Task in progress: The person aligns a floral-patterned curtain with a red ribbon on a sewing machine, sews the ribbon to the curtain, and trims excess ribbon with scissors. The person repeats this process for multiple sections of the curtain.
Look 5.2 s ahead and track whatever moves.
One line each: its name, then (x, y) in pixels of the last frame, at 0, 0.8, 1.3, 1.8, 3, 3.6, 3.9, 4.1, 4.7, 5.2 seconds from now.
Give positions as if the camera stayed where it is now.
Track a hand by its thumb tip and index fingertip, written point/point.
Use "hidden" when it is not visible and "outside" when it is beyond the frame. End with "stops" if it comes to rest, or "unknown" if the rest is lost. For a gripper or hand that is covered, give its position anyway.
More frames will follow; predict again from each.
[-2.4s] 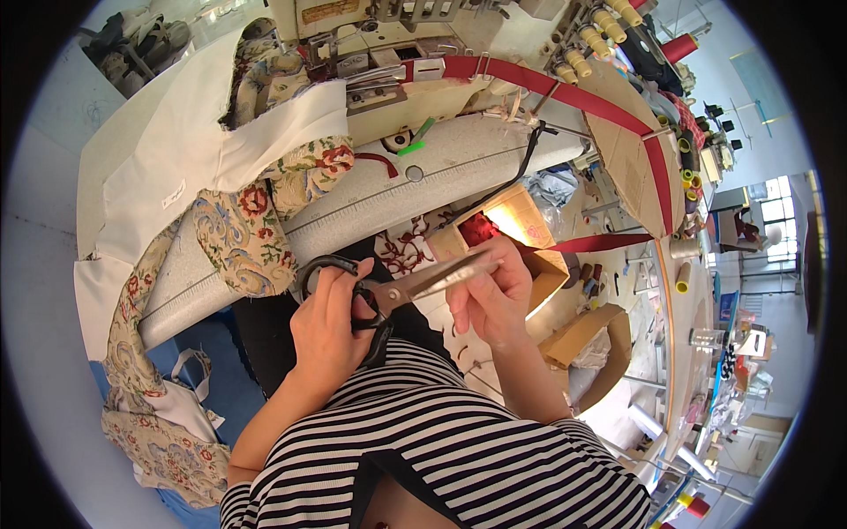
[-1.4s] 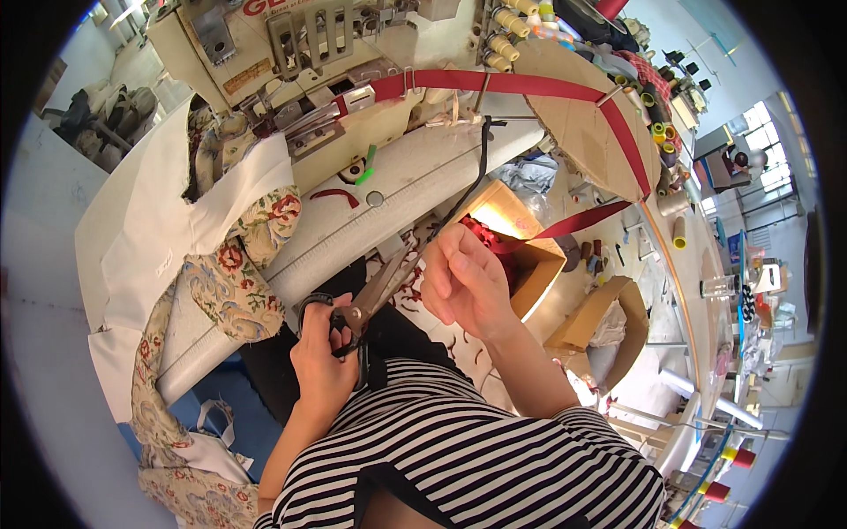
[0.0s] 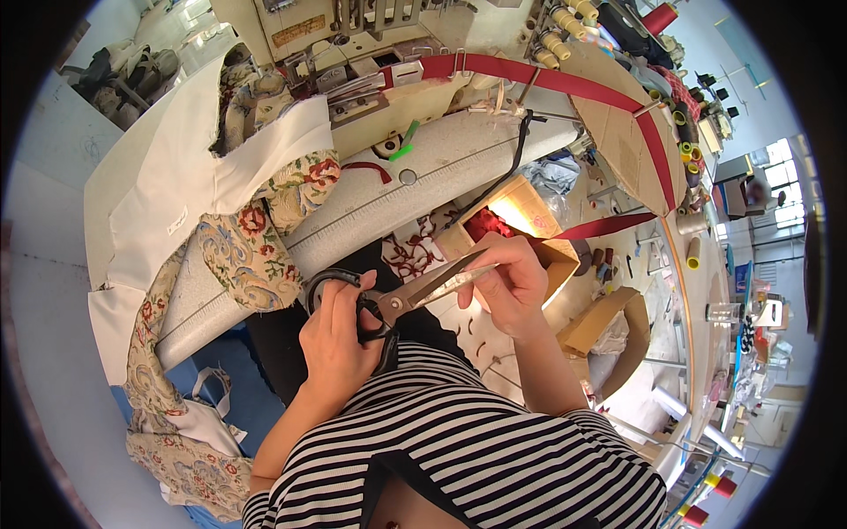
black-handled scissors: (388, 305) (385, 303) (387, 304) (385, 302) (436, 266) (549, 222) (539, 135) (540, 114) (549, 109) (549, 109)
floral fabric piece with white lining: (212, 205) (212, 205) (212, 205) (212, 205) (212, 205) (212, 205) (212, 205) (212, 205) (164, 211) (174, 164)
left hand: (357, 316)/(367, 277) (357, 311)/(367, 274) (364, 322)/(365, 272) (354, 310)/(365, 272) (448, 272)/(452, 267) (458, 274)/(467, 269) (366, 266)/(386, 248) (277, 260)/(293, 237) (290, 287)/(290, 248) (84, 169)/(87, 156)
right hand: (474, 274)/(469, 266) (469, 278)/(462, 267) (470, 277)/(462, 269) (467, 276)/(460, 263) (423, 318)/(426, 275) (545, 237)/(552, 232) (537, 142)/(554, 142) (535, 124)/(550, 119) (262, 168)/(283, 133) (364, 291)/(359, 267)

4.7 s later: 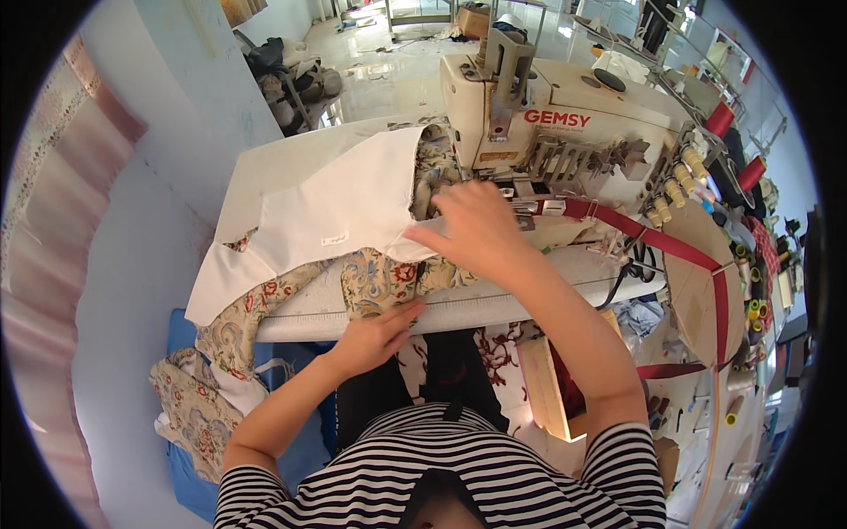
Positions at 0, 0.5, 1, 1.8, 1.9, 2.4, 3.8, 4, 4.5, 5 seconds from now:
floral fabric piece with white lining: (344, 231) (357, 200) (383, 234) (379, 247) (379, 241) (380, 244) (372, 246) (370, 257) (375, 264) (368, 263)
left hand: (404, 333)/(418, 305) (262, 148)/(265, 139) (365, 355)/(379, 340) (444, 238)/(456, 217) (443, 236)/(455, 215) (434, 205)/(443, 194) (453, 292)/(443, 281) (475, 367)/(470, 349) (447, 321)/(453, 305) (472, 307)/(457, 274)
right hand: (429, 238)/(451, 218) (465, 359)/(467, 341) (459, 300)/(465, 293) (482, 293)/(467, 299) (481, 292)/(466, 299) (473, 273)/(456, 277) (460, 267)/(452, 281) (461, 279)/(443, 293) (499, 288)/(503, 267) (517, 279)/(519, 274)

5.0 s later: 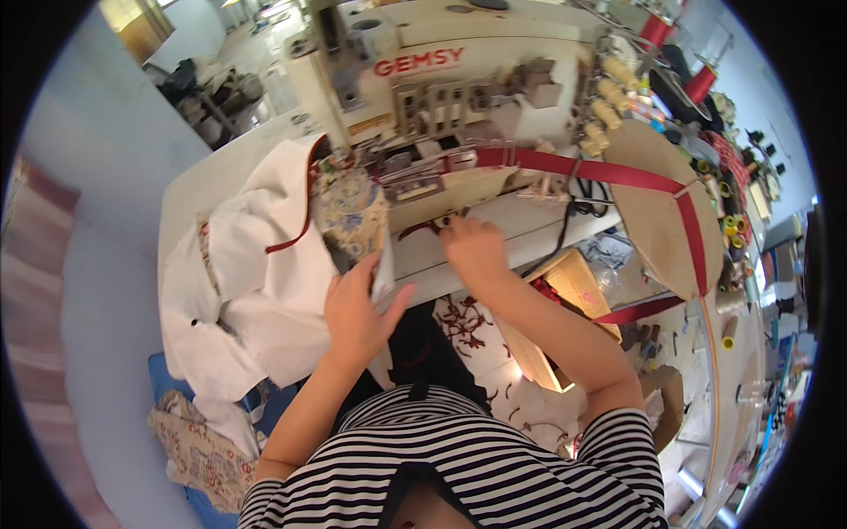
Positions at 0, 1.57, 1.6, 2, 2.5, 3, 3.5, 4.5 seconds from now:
floral fabric piece with white lining: (278, 271) (277, 268) (276, 269) (277, 267) (273, 266) (274, 263) (279, 260) (270, 253)
green-handled awl: hidden (595, 202) (578, 210) (414, 223) (402, 218) (427, 232) (429, 247) (432, 278)
long red ribbon: (629, 176) (570, 187) (570, 187) (604, 205) stops
left hand: (399, 288)/(373, 258) (394, 285)/(401, 253) (394, 283)/(403, 253) (396, 282)/(408, 253) (399, 281)/(407, 253) (395, 280)/(405, 250) (396, 260)/(401, 232) (329, 244)/(323, 224)
right hand: (451, 245)/(452, 239) (576, 199)/(577, 165) (563, 209)/(562, 174) (418, 236)/(413, 201) (409, 229)/(402, 202) (433, 245)/(426, 219) (365, 315)/(360, 299) (416, 284)/(411, 268)

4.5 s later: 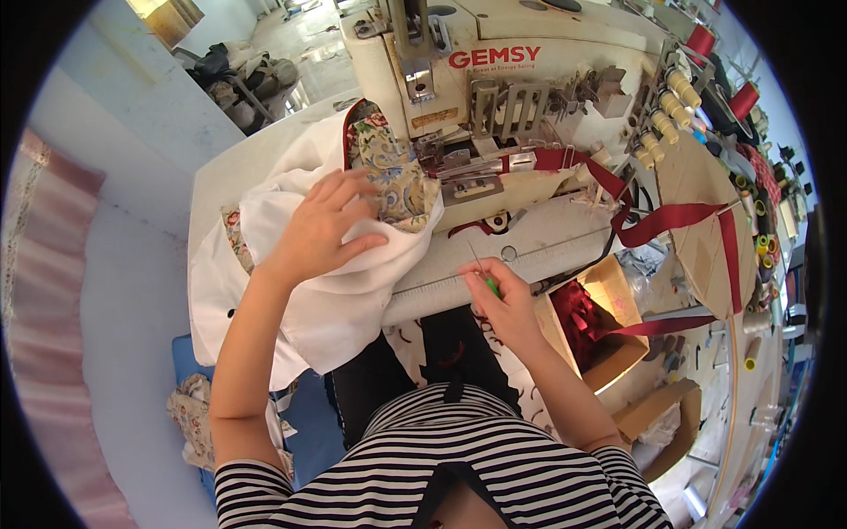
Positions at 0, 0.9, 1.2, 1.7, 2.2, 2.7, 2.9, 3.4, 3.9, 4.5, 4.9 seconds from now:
floral fabric piece with white lining: (318, 245) (295, 210) (332, 231) stops
green-handled awl: (490, 282) (467, 299) (474, 297) (470, 262) (466, 224) (460, 223) (460, 220) (469, 230) (468, 222) stops
left hand: (382, 238)/(376, 217) (252, 224)/(239, 198) (341, 336)/(344, 322) (430, 311)/(438, 282) (445, 295)/(456, 280) (448, 296)/(457, 281) (448, 296)/(457, 279) (454, 285)/(461, 273) (446, 273)/(453, 262) (445, 273)/(452, 261) (445, 268)/(451, 253)
right hand: (467, 285)/(463, 268) (445, 300)/(451, 290) (457, 298)/(453, 288) (500, 272)/(487, 250) (467, 238)/(464, 205) (461, 238)/(460, 206) (457, 232)/(457, 201) (465, 235)/(462, 208) stops

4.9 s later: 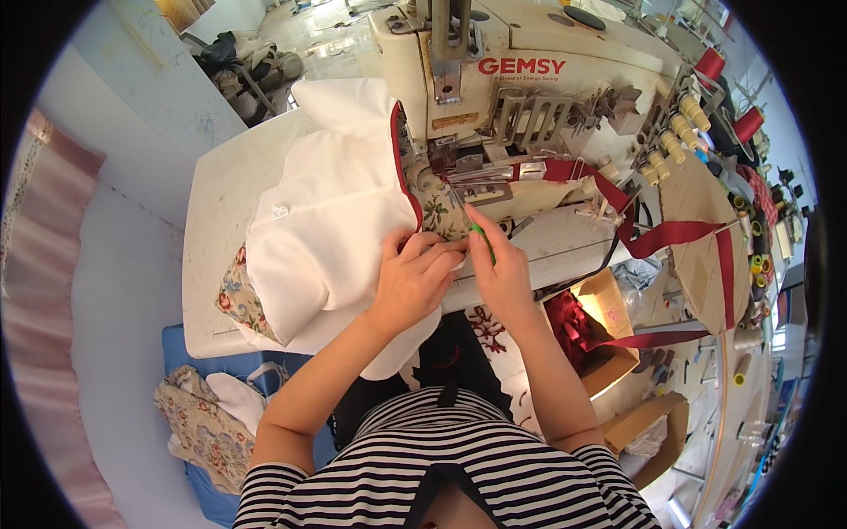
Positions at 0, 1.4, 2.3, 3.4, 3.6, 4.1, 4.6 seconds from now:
floral fabric piece with white lining: (341, 229) (338, 231) (339, 227) (355, 234) (363, 228) (364, 268) (364, 256)
green-handled awl: (475, 227) (471, 216) (475, 218) hidden hidden (507, 231) (507, 231)
left hand: (449, 271)/(457, 257) (446, 264)/(454, 250) (442, 257)/(453, 241) (360, 172)/(391, 153) (379, 209)/(389, 200) (407, 206)/(409, 193) (396, 186)/(387, 184)
right hand: (473, 235)/(470, 208) (467, 220)/(466, 202) (472, 220)/(470, 205) (501, 230)/(522, 225) (475, 234)/(474, 242) (450, 281)/(435, 277) (441, 241)/(422, 241)

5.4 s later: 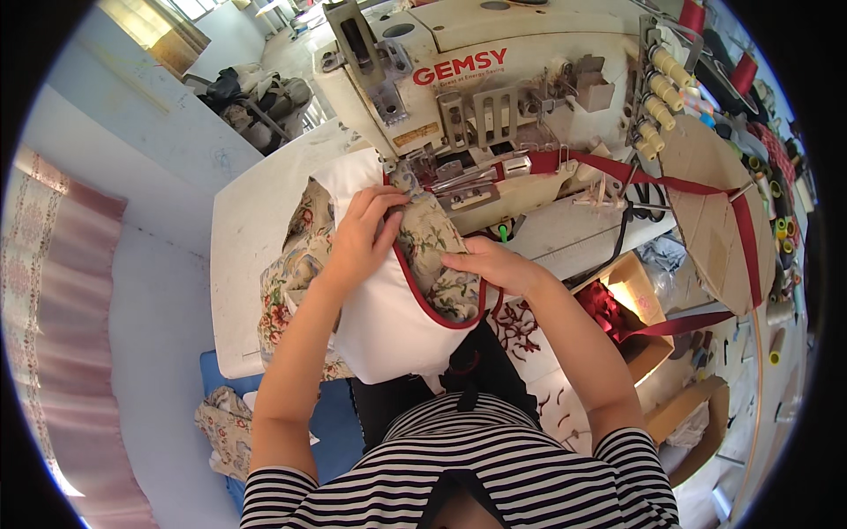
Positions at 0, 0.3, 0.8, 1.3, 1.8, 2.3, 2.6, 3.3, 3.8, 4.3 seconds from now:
black-handled scissors: (647, 198) (647, 198) (647, 198) (637, 192) (600, 344) (496, 332) (495, 316) (505, 306) stops
floral fabric piece with white lining: (373, 271) (363, 272) (350, 271) (352, 271) (350, 270) (343, 270) (345, 271) (347, 267) (344, 268) (338, 260)
left hand: (397, 217)/(402, 202) (410, 237)/(412, 220) (447, 298)/(446, 282) (449, 294)/(447, 276) (453, 296)/(452, 283) (446, 295)/(450, 281) (447, 296)/(450, 283) (450, 297)/(455, 283) (457, 279)/(461, 263) (433, 243)/(438, 229)
right hand: (440, 257)/(425, 262) (445, 239)/(423, 251) (385, 372)/(376, 359) (634, 195)/(644, 184) (594, 324)/(587, 334) (509, 355)/(506, 337) (506, 335)/(513, 311) (504, 327)/(518, 316) (510, 319)/(519, 313) (505, 331)/(518, 315)

